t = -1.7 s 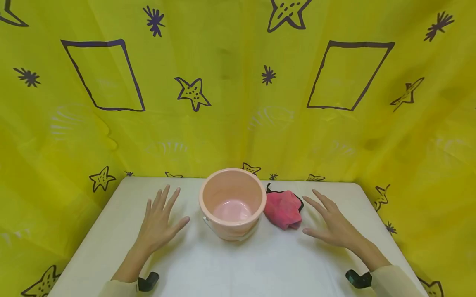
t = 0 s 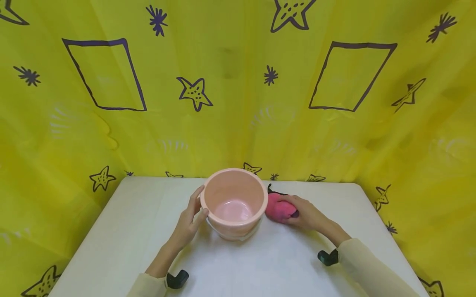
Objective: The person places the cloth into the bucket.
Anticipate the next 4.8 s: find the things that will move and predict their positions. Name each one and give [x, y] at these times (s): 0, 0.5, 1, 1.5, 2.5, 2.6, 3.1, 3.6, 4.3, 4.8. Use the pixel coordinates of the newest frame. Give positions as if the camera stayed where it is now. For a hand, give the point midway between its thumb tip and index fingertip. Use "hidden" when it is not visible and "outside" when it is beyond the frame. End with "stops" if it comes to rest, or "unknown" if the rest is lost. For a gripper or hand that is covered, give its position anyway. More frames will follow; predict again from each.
pink cloth with dark trim: [282, 208] [288, 204] [292, 204] [298, 200] [301, 176] [299, 174] [284, 166] [261, 167] [234, 189] [229, 198]
right hand: [284, 210] [293, 205] [301, 201] [308, 193] [312, 168] [311, 165] [296, 155] [271, 155] [240, 176] [226, 192]

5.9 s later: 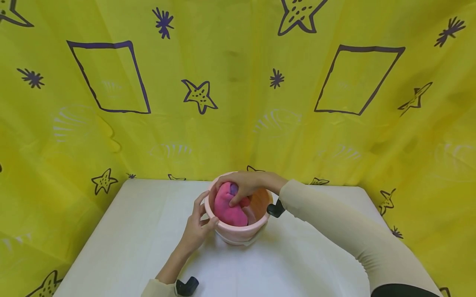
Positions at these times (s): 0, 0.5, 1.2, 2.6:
pink cloth with dark trim: [231, 205] [237, 213] stops
right hand: [224, 201] [232, 197] [237, 187] [268, 183]

